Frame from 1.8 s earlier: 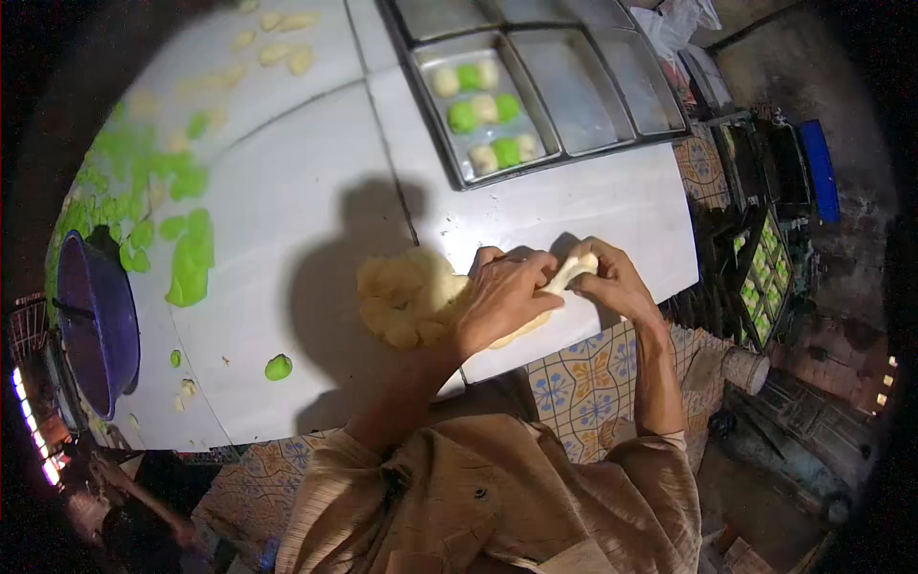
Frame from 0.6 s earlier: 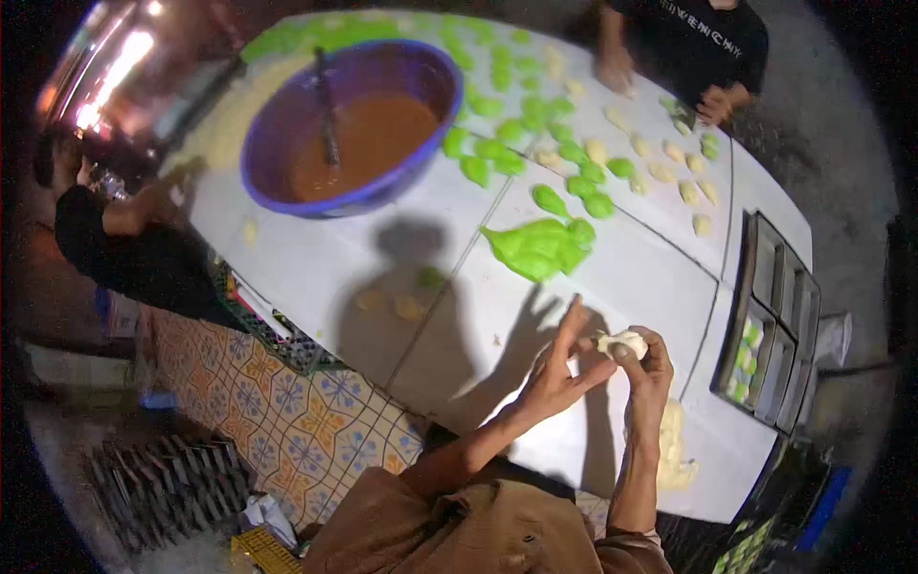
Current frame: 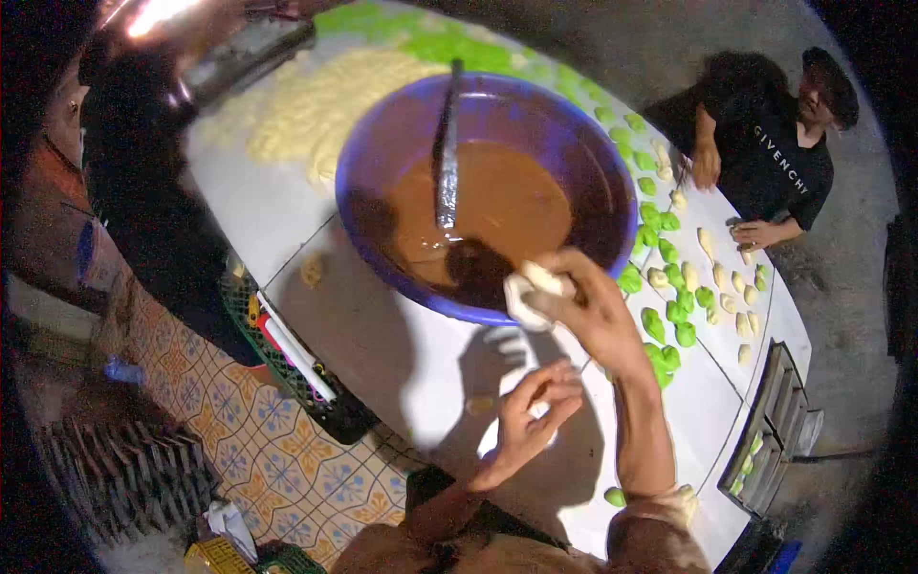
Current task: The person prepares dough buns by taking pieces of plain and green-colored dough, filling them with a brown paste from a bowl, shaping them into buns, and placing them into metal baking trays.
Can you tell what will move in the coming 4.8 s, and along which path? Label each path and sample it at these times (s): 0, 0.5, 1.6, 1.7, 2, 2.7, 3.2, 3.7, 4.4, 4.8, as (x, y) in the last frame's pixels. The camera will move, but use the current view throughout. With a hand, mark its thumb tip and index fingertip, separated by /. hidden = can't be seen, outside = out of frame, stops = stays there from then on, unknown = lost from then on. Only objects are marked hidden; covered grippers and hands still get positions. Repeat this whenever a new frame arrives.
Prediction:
plain dough piece: (534, 294) (476, 284) (660, 420) (654, 445) (658, 446) (646, 462) hidden hidden hidden (637, 452)
green dough bun: (615, 497) (615, 497) (615, 497) (615, 497) (615, 497) (615, 497) (615, 497) (615, 497) (634, 463) (632, 469)
left hand: (574, 399)/(560, 360) (497, 394)/(498, 379) (653, 430)/(650, 407) (664, 429)/(660, 408) (665, 431)/(663, 423) (644, 443)/(643, 435) (615, 444)/(623, 423) (635, 446)/(637, 431) (628, 444)/(630, 436) (623, 454)/(633, 439)
right hand: (536, 296)/(531, 272) (493, 296)/(498, 279) (651, 435)/(660, 419) (653, 435)/(650, 427) (653, 459)/(656, 440) (647, 468)/(656, 452) (669, 483)/(667, 474) (649, 525)/(662, 509) (629, 464)/(638, 457) (628, 471)/(638, 462)

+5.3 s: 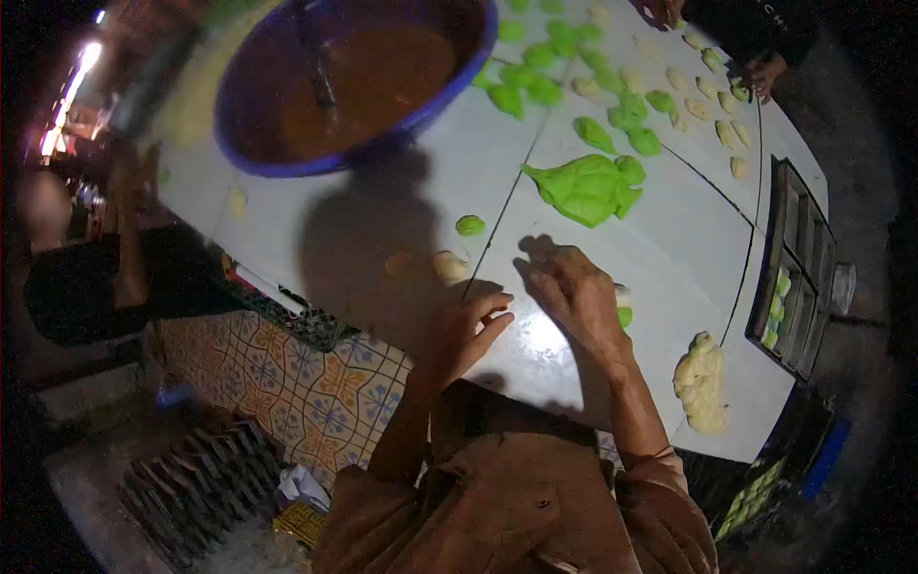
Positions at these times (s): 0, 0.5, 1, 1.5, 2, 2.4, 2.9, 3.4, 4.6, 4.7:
green dough piece: (594, 135) (594, 135) (598, 125) (615, 199) (584, 256) (583, 326) (575, 262) (539, 223) (373, 109) (382, 96)
left hand: (510, 318)/(507, 296) (434, 280)/(424, 261) (465, 272)/(457, 252) (605, 224)/(589, 186) (561, 259)/(562, 241) (508, 239)/(505, 222) (495, 262)/(477, 190) (576, 230)/(531, 170) (418, 239)/(420, 222) (418, 217)/(425, 200)
right hand: (538, 274)/(541, 250) (455, 270)/(457, 243) (597, 132)/(597, 114) (656, 188)/(626, 172) (573, 269)/(569, 242) (577, 333)/(564, 313) (574, 261)/(568, 244) (547, 215)/(546, 187) (346, 99)/(362, 108) (356, 74)/(366, 81)

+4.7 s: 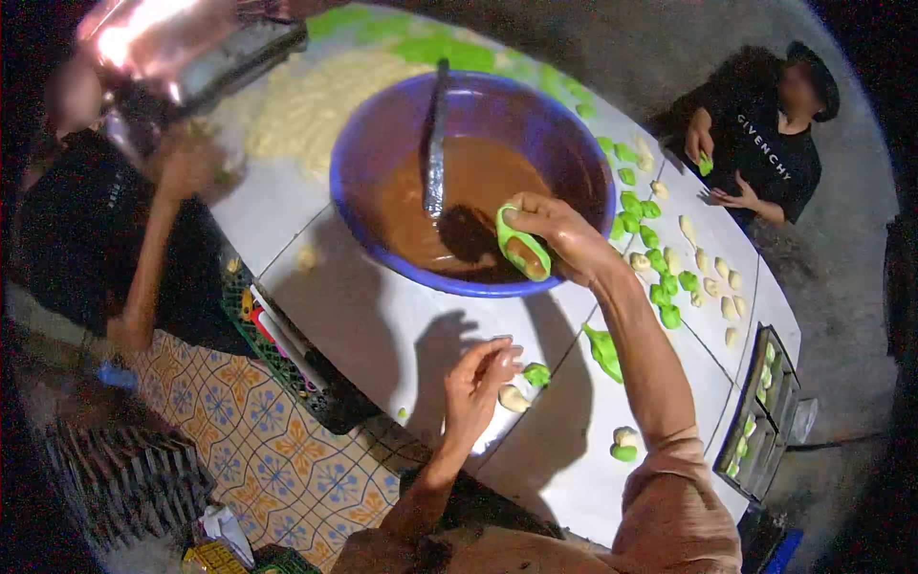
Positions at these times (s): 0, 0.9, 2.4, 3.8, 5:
plain dough piece: (625, 435) (625, 435) (625, 435) (753, 458) (757, 462)
green dough bun: (624, 452) (624, 452) (624, 452) (752, 456) (755, 460)
green dough piece: (522, 245) (653, 430) (642, 428) hidden (758, 463)
left hand: (505, 354)/(508, 338) (646, 405)/(639, 390) (599, 418)/(615, 392) (748, 457)/(751, 440) (665, 544)/(694, 519)
right hand: (505, 213)/(503, 219) (627, 424)/(634, 413) (645, 421)/(637, 412) (746, 461)/(755, 445) (668, 545)/(681, 527)

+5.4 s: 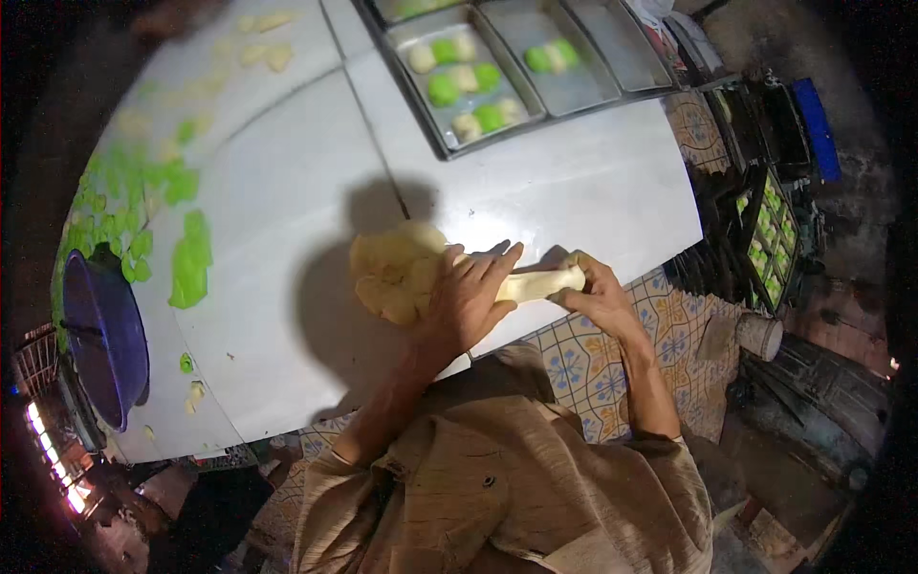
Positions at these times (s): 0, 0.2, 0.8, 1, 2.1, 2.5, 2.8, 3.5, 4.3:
plain dough piece: (556, 281) (533, 277) (708, 238) (607, 227) (318, 289) (278, 300) (255, 327) (212, 311) (118, 346)
left hand: (509, 305)/(515, 245) (512, 305)/(515, 247) (514, 306)/(513, 260) (521, 303)/(504, 237) (297, 295)/(306, 272) (276, 323)/(250, 276) (255, 312)/(252, 296) (207, 328)/(204, 312) (178, 382)/(172, 370)
right hand: (550, 296)/(552, 271) (523, 293)/(527, 257) (725, 250)/(717, 201) (641, 226)/(619, 190) (309, 292)/(313, 279) (278, 308)/(276, 293) (249, 327)/(248, 320) (212, 311)/(211, 301) (123, 347)/(119, 335)

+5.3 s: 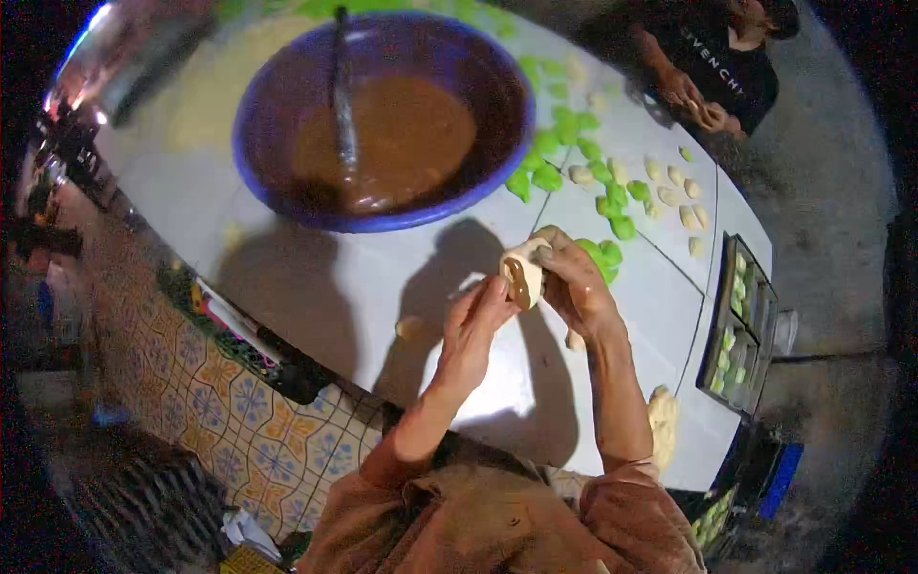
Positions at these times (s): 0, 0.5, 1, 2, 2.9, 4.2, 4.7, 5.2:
plain dough piece: (522, 274) (596, 336) (620, 358) (585, 387) stops
green dough piece: (609, 254) (609, 254) (609, 254) (609, 254) (647, 312) (579, 334) (502, 291) hidden
left hand: (495, 278)/(512, 271) (589, 341)/(583, 323) (615, 357)/(612, 345) (583, 339)/(574, 310) (636, 319)/(629, 287) (499, 319)/(487, 272) (536, 293)/(488, 244) (427, 311)/(424, 293)
right hand: (535, 252)/(526, 241) (594, 347)/(597, 333) (610, 375)/(613, 359) (611, 348)/(613, 334) (648, 305)/(644, 296) (576, 332)/(574, 318) (520, 266)/(510, 255) (422, 196)/(417, 184)

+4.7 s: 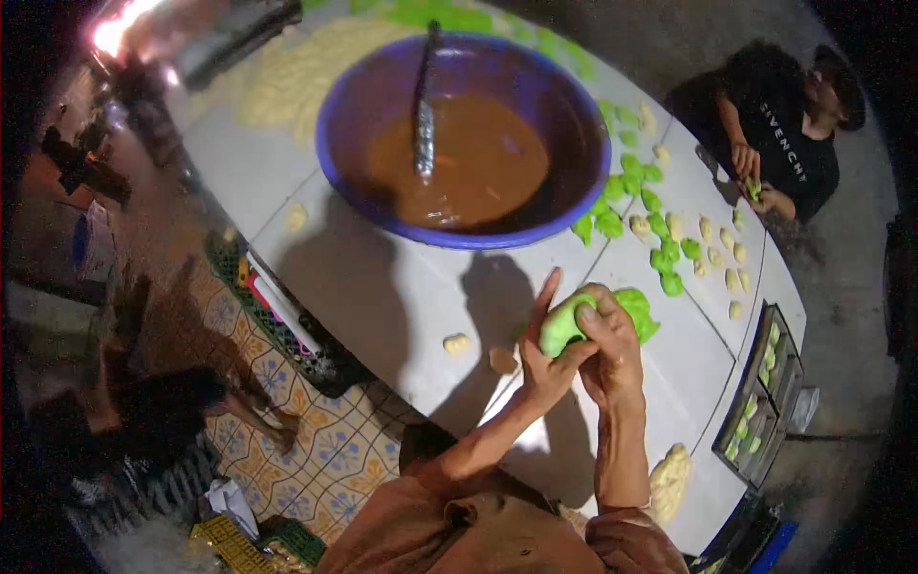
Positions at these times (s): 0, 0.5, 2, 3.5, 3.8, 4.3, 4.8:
green dough piece: (565, 324) hidden (656, 389) (646, 429) (661, 434) stops
left hand: (592, 333)/(555, 279) (483, 331)/(483, 314) (651, 370)/(647, 363) (605, 417)/(610, 390) (632, 435)/(645, 408) (676, 461)/(671, 454) (678, 469)/(684, 445)
right hand: (586, 304)/(577, 293) (496, 221)/(492, 208) (636, 402)/(639, 379) (639, 433)/(638, 423) (670, 452)/(681, 444) (709, 450)/(707, 445) (695, 467)/(698, 460)

